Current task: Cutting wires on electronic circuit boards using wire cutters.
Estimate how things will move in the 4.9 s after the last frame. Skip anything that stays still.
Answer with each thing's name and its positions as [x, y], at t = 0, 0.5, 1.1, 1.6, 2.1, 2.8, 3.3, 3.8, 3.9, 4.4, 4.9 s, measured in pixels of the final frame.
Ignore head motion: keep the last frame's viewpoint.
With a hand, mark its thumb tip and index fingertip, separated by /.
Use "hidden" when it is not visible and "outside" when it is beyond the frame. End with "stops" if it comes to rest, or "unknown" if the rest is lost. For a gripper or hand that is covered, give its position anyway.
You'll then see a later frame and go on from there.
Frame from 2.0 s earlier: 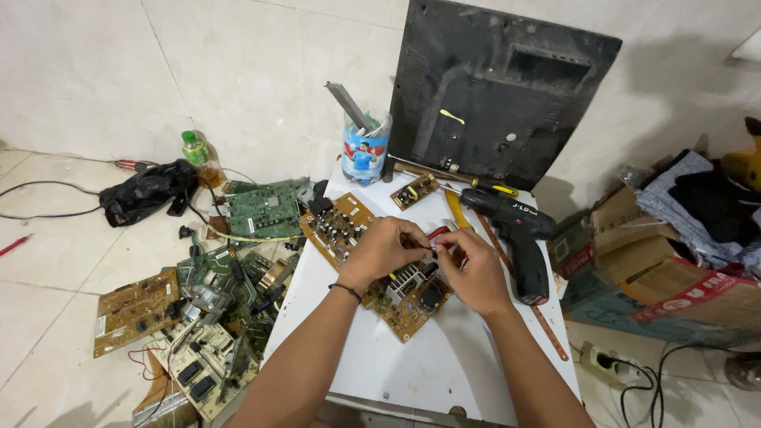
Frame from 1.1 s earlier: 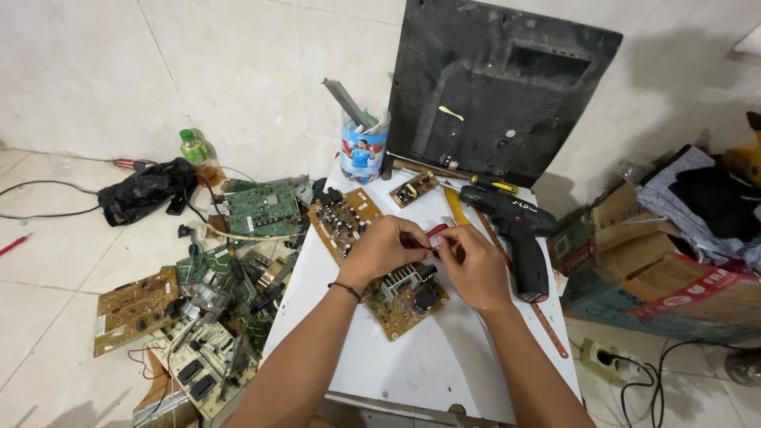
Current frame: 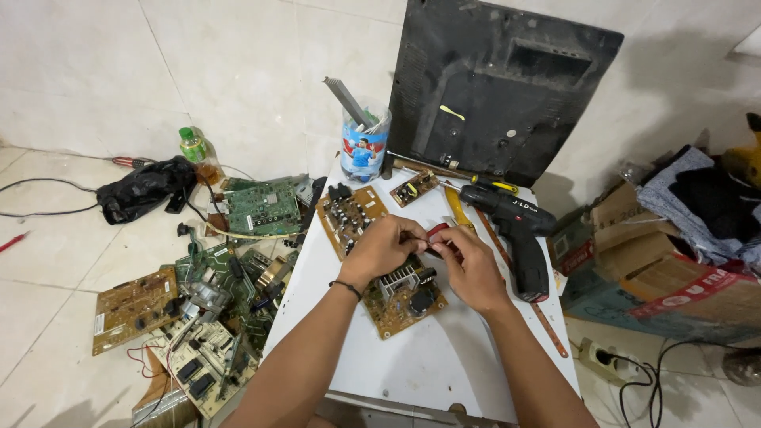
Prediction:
red utility knife: hidden [472, 240] [468, 235] [456, 236] [447, 250] stops
red and black wires: [438, 231] [439, 239] [439, 237] [430, 239] [426, 239] [424, 239] [424, 239] [426, 238] [426, 238] [435, 232] [437, 232]
left hand: [422, 245]/[427, 246] [423, 245]/[427, 248] [420, 240]/[427, 243] [416, 230]/[419, 231] [417, 234]/[416, 234] stops
right hand: [437, 245]/[434, 242] [462, 241]/[467, 232] [463, 246]/[472, 236] [448, 244]/[450, 231] [442, 258]/[440, 243] [442, 257]/[440, 241] [438, 253]/[435, 238] stops

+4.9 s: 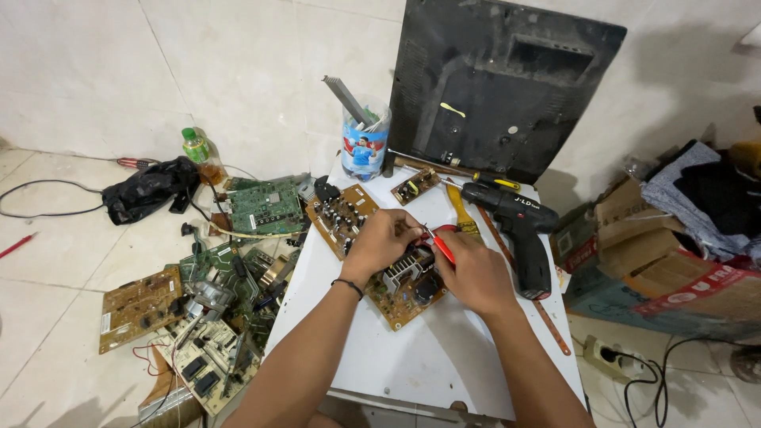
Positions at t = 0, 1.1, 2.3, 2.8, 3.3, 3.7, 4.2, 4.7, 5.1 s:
large brown circuit board with heat sink: [377, 253] [378, 255] [685, 290] [678, 301] [599, 295] [410, 235] [402, 311] [398, 304] [397, 304]
red utility knife: [444, 248] [448, 250] hidden hidden hidden [540, 230] [478, 300] stops
red and black wires: [438, 231] [436, 233] hidden hidden hidden [499, 218] [470, 278] [463, 273] [462, 276]
left hand: [418, 230]/[419, 236] [416, 232]/[419, 232] [394, 179]/[395, 181] [254, 94]/[255, 95] [541, 242]/[544, 237] [476, 219]/[477, 213] [445, 290]/[446, 286] stops

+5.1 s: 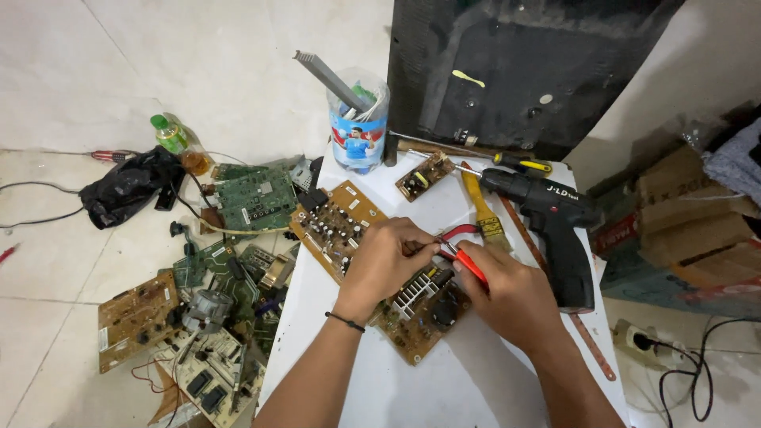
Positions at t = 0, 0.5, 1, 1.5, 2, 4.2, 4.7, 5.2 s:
large brown circuit board with heat sink: [379, 269] [378, 270] [374, 272] [366, 273] [367, 272] [358, 258] [365, 272] [363, 272]
red utility knife: [470, 265] [466, 265] [474, 264] [467, 261] [463, 260] hidden hidden [458, 227]
red and black wires: [455, 233] [455, 234] [458, 234] [454, 233] [454, 233] hidden [404, 240] [410, 238]
left hand: [431, 247]/[435, 241] [431, 252]/[436, 248] [432, 252]/[433, 248] [429, 247]/[430, 245] [427, 246]/[429, 244] [404, 240]/[401, 223] [395, 240]/[399, 234] [393, 239]/[401, 238]

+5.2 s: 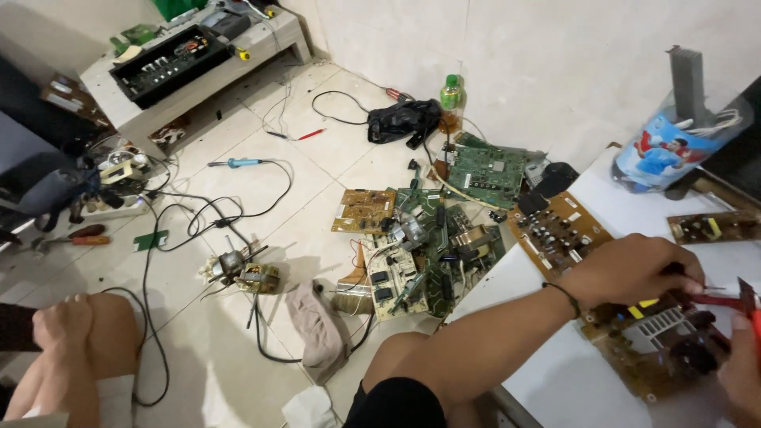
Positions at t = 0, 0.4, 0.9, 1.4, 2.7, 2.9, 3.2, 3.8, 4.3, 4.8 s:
large brown circuit board with heat sink: [615, 297] [627, 297] [612, 288] [645, 285] [667, 281] [669, 283] [661, 291] [671, 291] [669, 287] [677, 290]
red utility knife: [754, 323] outside outside outside outside outside hidden hidden hidden hidden
red and black wires: [715, 298] [740, 305] outside outside outside outside outside outside outside outside
left hand: [688, 286]/[694, 291] [716, 298]/[717, 293] [716, 293]/[720, 282] [760, 296]/outside outside outside outside outside outside outside
right hand: [738, 322]/[736, 316] outside [748, 333]/[758, 303] outside outside outside outside outside outside outside

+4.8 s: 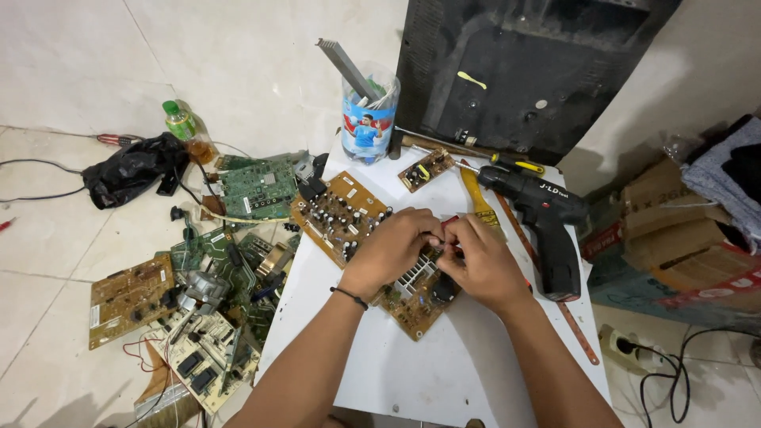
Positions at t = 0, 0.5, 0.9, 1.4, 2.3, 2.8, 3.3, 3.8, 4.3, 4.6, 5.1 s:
red utility knife: hidden hidden hidden hidden hidden [522, 289] [522, 289] [489, 243] [480, 228] [479, 233] [466, 243]
left hand: [431, 231]/[439, 245] [429, 232]/[443, 251] [433, 232]/[443, 247] [435, 241]/[441, 235] [430, 234]/[443, 236] [429, 234]/[446, 230] [428, 231]/[444, 225] [432, 237]/[440, 238] [430, 234]/[437, 241] [431, 233]/[437, 236] [430, 231]/[436, 235]
right hand: [448, 247]/[449, 247] [450, 249]/[453, 246] [450, 250]/[452, 236] [453, 236]/[451, 234] [452, 232]/[449, 231] [449, 233]/[449, 230] [451, 231]/[450, 227] [475, 227]/[473, 221] [471, 240]/[484, 227] [468, 240]/[480, 218] [455, 247]/[457, 236]

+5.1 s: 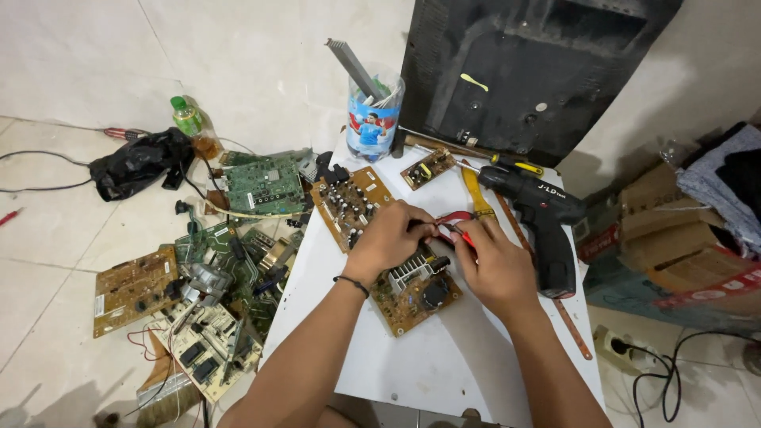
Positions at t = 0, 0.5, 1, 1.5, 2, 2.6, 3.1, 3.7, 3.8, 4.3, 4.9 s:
red utility knife: [466, 238] [458, 240] [444, 232] [450, 230] [446, 229] stops

